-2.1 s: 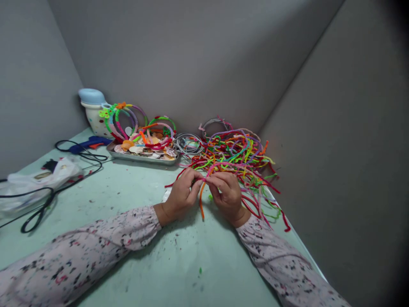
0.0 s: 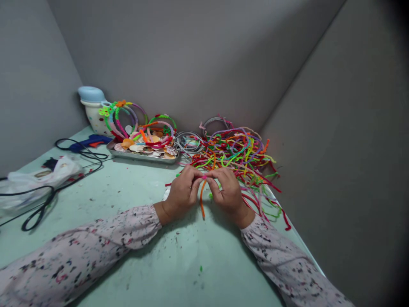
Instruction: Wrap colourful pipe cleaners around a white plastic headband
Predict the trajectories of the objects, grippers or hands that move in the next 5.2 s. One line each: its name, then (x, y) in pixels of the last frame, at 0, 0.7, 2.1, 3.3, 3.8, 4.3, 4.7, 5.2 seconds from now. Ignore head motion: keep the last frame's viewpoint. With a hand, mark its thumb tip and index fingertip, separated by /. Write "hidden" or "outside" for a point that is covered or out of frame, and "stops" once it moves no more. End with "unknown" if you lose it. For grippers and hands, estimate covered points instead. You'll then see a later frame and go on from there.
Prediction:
pink pipe cleaner: (204, 177) (205, 178) (206, 180) (206, 191) (222, 197) (224, 209) (220, 209) (233, 186)
thin white plastic headband: (202, 177) (202, 177) (203, 176) (195, 171) (201, 174) (209, 178) stops
left hand: (202, 180)/(203, 179) (201, 179)/(203, 179) (203, 178)/(206, 179) (196, 171)/(197, 173) (200, 174)/(202, 176) (205, 179)/(207, 181) (205, 179)/(207, 178) (206, 179)/(208, 182)
right hand: (209, 179)/(205, 177) (208, 178)/(205, 181) (208, 177)/(208, 179) (213, 190)/(203, 192) (228, 182)/(221, 178) (214, 182)/(212, 174) (211, 184)/(204, 181) (213, 184)/(205, 183)

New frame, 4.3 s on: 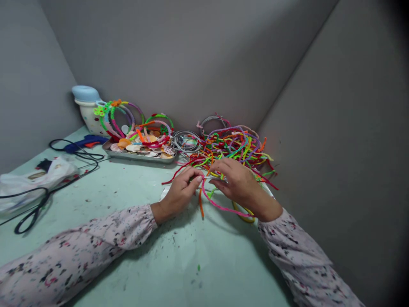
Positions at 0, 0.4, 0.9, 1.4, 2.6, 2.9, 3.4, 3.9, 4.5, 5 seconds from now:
pink pipe cleaner: (220, 207) (216, 207) (230, 184) (228, 189) (215, 166) (214, 167) (209, 166) (208, 168) stops
right hand: (211, 180)/(208, 173) (208, 182)/(201, 180) (210, 182)/(202, 181) (208, 182)/(203, 180) (207, 178)/(208, 179) (206, 177)/(207, 178) (206, 176)/(207, 182) (205, 175)/(207, 182) (205, 176)/(208, 182) (206, 181)/(205, 178)

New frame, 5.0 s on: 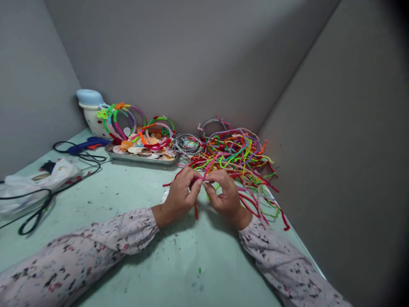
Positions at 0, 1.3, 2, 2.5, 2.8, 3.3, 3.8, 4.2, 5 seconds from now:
pink pipe cleaner: (206, 172) (207, 175) (206, 178) (205, 180) (205, 180) (205, 179) (204, 179) (205, 182) (207, 185)
right hand: (207, 185)/(206, 181) (209, 185)/(206, 179) (209, 184)/(206, 178) (209, 184)/(206, 179) (209, 183)/(206, 180) (209, 183)/(206, 180) (209, 182)/(206, 183) (210, 180)/(207, 187) (210, 179)/(210, 191)

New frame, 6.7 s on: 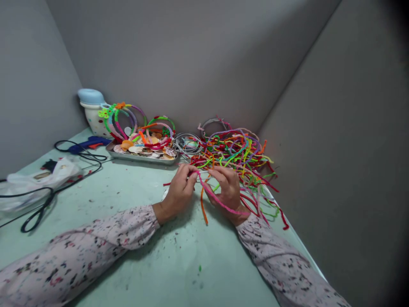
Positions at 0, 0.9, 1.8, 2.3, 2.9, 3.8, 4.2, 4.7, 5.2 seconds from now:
pink pipe cleaner: (216, 199) (224, 202) (229, 202) (229, 202) (230, 196) (230, 194) (230, 194) (229, 197) (227, 198)
thin white plastic headband: (203, 171) (207, 176) (210, 181) (210, 181) (212, 182) (211, 181) (211, 181) (211, 181) (207, 177)
left hand: (197, 174)/(200, 175) (206, 178)/(203, 185) (210, 183)/(209, 187) (210, 186)/(208, 187) (209, 189)/(211, 188) (209, 189)/(208, 192) (209, 190)/(208, 192) (212, 188)/(212, 189) (207, 180)/(208, 181)
right hand: (207, 185)/(210, 171) (213, 179)/(208, 169) (214, 179)/(209, 166) (213, 181)/(208, 168) (219, 179)/(212, 170) (220, 178)/(213, 169) (220, 178)/(212, 170) (218, 179)/(211, 170) (212, 183)/(212, 174)

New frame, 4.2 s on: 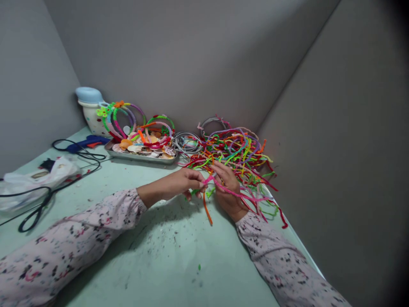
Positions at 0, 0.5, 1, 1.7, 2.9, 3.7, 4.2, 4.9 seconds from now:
pink pipe cleaner: (228, 191) (227, 193) (224, 194) (228, 191) (226, 182) (220, 174) stops
left hand: (206, 187)/(205, 189) (210, 184)/(209, 186) (204, 176)/(205, 178) (207, 177)/(205, 181) (204, 177)/(207, 178) (199, 179)/(202, 180) stops
right hand: (217, 175)/(210, 167) (215, 176)/(208, 167) (210, 180)/(210, 171) (209, 182)/(206, 178) (210, 181)/(207, 175) (206, 180)/(204, 177) (206, 180)/(202, 177) (207, 181)/(204, 180)

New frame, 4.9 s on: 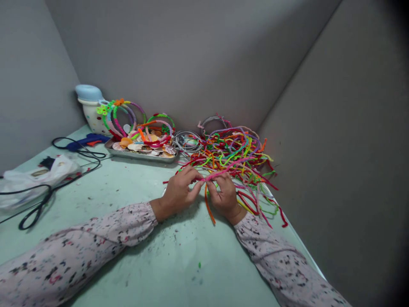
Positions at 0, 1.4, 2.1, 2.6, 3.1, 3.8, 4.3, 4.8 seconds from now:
pink pipe cleaner: (220, 172) (214, 169) (212, 167) (210, 167) (210, 169) (209, 171) stops

